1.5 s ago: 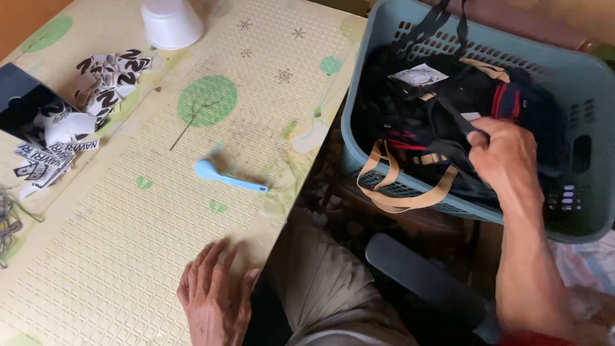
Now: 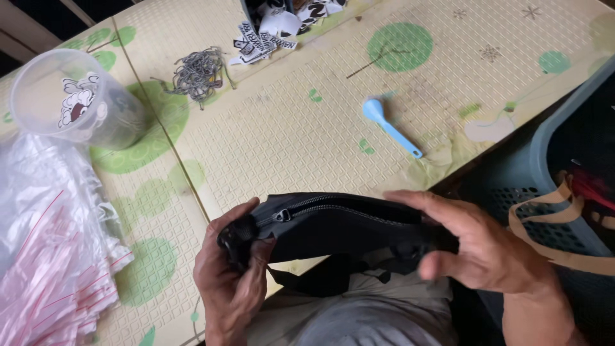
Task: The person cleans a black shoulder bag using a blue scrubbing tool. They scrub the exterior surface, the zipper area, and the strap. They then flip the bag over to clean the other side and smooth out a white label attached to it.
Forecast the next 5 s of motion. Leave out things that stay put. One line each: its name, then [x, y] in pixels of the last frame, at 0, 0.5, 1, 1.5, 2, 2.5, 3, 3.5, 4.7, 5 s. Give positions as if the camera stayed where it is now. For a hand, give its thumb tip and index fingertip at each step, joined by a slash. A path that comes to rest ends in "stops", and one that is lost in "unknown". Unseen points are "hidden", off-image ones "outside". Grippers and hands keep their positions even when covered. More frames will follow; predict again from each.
black shoulder bag: [332, 231] [304, 192] [264, 198] [263, 209] [245, 171] stops
blue scrubbing brush: [389, 127] [389, 127] [389, 127] [389, 127] [389, 127] [335, 117] [228, 192] [250, 202] [298, 180] [311, 175]
left hand: [265, 235]/[251, 208] [251, 206]/[225, 202] [273, 239]/[270, 222] [275, 289]/[210, 252] [216, 224]/[186, 194] [218, 224]/[201, 207] [218, 227]/[185, 214] [225, 227]/[186, 205] [232, 222]/[195, 201] [231, 225]/[197, 201]
right hand: [426, 266]/[386, 196] [334, 232]/[322, 217] [289, 262]/[300, 284] [353, 210]/[352, 208] [329, 160]/[332, 139] [330, 127]/[312, 108] [213, 200]/[202, 202] [243, 214]/[234, 223] [292, 189]/[281, 197] [306, 181]/[298, 190]

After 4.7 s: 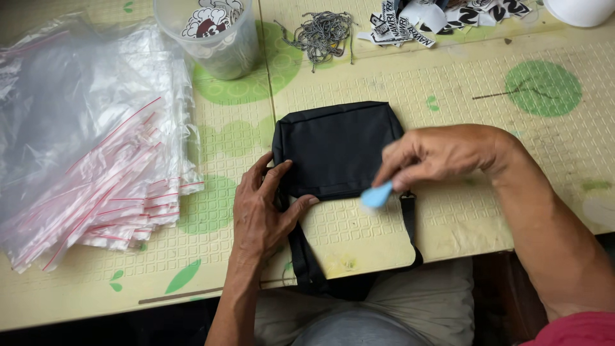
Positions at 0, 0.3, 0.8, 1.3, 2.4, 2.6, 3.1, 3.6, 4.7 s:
blue scrubbing brush: [394, 183] [410, 183] [373, 169] [377, 120] [324, 181] [382, 177] [348, 196] [440, 152] [302, 159]
left hand: [317, 198]/[289, 163] [314, 200]/[290, 163] [317, 198]/[290, 162] [318, 198]/[287, 162] [317, 202]/[284, 159] [317, 201]/[286, 163] [319, 205]/[285, 162] [320, 203]/[286, 165] [300, 173]/[244, 143]
right hand: [392, 190]/[374, 193] [411, 189]/[392, 193] [375, 173]/[355, 169] [366, 131]/[360, 122] [316, 179]/[300, 180] [379, 180]/[367, 186] [333, 196]/[321, 193] [428, 153]/[417, 147] [290, 158]/[279, 155]

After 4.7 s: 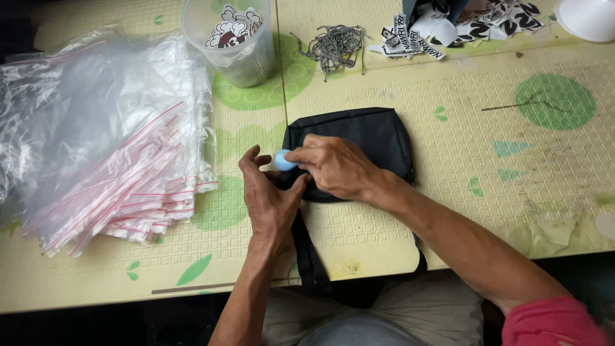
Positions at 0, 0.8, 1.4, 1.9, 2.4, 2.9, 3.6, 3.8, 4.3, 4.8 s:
blue scrubbing brush: [308, 162] [427, 104] [458, 178] [442, 199] [339, 212] [394, 202] [418, 201] [336, 213] [492, 214] [431, 182]
left hand: [308, 177]/[256, 147] [316, 176]/[291, 155] [335, 179]/[311, 156] [338, 185]/[327, 185] [331, 151]/[310, 159] [331, 150]/[318, 160] [330, 153]/[307, 162] [332, 152]/[310, 161] [331, 158]/[311, 165] [416, 193]/[412, 159]
right hand: [298, 162]/[288, 159] [419, 106]/[408, 101] [453, 181]/[440, 164] [451, 212]/[442, 181] [343, 220]/[328, 195] [402, 218]/[382, 190] [414, 210]/[415, 182] [332, 226]/[326, 197] [483, 230]/[491, 198] [422, 186]/[442, 177]

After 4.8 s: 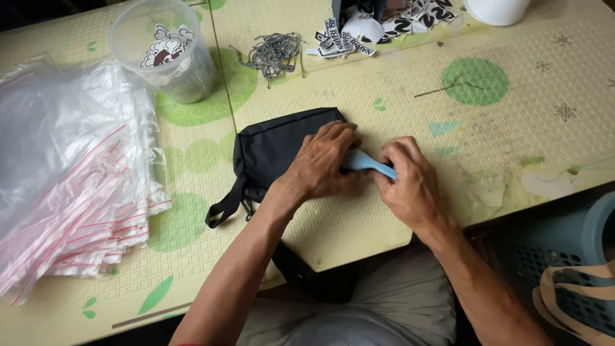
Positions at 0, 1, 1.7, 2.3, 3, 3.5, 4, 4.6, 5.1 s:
blue scrubbing brush: [376, 167] [386, 149] [401, 160] [405, 149] [400, 161] [411, 163] [388, 154] [391, 160] [390, 176]
left hand: [363, 180]/[356, 148] [347, 150]/[356, 146] [346, 150]/[359, 145] [349, 146]/[368, 149] [354, 154]/[365, 149] [354, 156]/[366, 149] [352, 163]/[354, 135] [349, 163]/[358, 141] [358, 161]/[367, 160]
right hand: [369, 172]/[384, 161] [380, 148]/[371, 140] [390, 162]/[386, 158] [387, 168]/[395, 136] [378, 176]/[396, 143] [407, 169]/[397, 161] [383, 149]/[373, 143] [385, 155]/[372, 148] [396, 174]/[375, 169]

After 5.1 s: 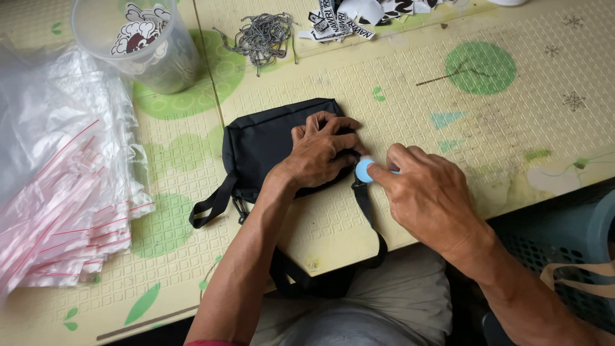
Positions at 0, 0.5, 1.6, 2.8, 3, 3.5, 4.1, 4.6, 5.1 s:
blue scrubbing brush: [390, 179] [394, 180] [388, 181] [428, 163] [419, 180] [419, 164] [411, 171] [403, 167] [421, 164]
left hand: [355, 160]/[364, 158] [362, 163]/[365, 162] [366, 154]/[360, 155] [379, 160]/[363, 153] [381, 169]/[364, 160] [378, 172]/[362, 160] [375, 184]/[362, 159] [374, 183]/[365, 157] [357, 175]/[372, 166]
right hand: [397, 176]/[375, 171] [394, 174]/[376, 171] [380, 181]/[373, 177] [423, 165]/[417, 144] [409, 182]/[398, 168] [408, 166]/[398, 154] [402, 174]/[392, 160] [403, 160]/[384, 161] [416, 165]/[405, 151]

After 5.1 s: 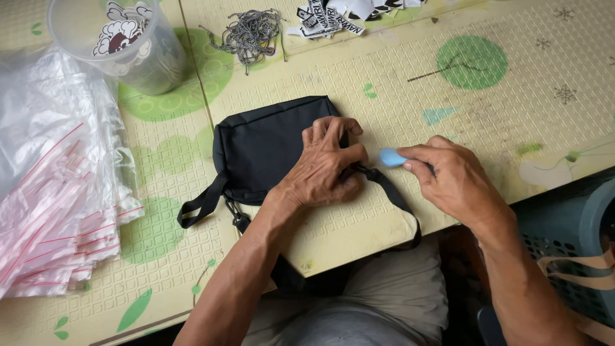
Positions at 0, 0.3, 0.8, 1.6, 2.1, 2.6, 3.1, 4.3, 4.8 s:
blue scrubbing brush: [413, 162] [405, 145] [382, 186] [414, 203] [377, 199] [387, 203] [381, 212] [289, 197] [245, 177]
left hand: [349, 175]/[364, 165] [337, 159]/[348, 152] [334, 152]/[349, 126] [372, 198]/[346, 175] [335, 194]/[341, 186] [333, 187]/[336, 197] [356, 198]/[353, 186] [233, 159]/[236, 150] [245, 160]/[238, 151]
right hand: [408, 164]/[397, 149] [398, 144]/[388, 133] [382, 183]/[365, 178] [404, 200]/[391, 185] [371, 197]/[356, 181] [382, 203]/[375, 184] [379, 218]/[375, 191] [284, 194]/[270, 187] [232, 177]/[225, 172]

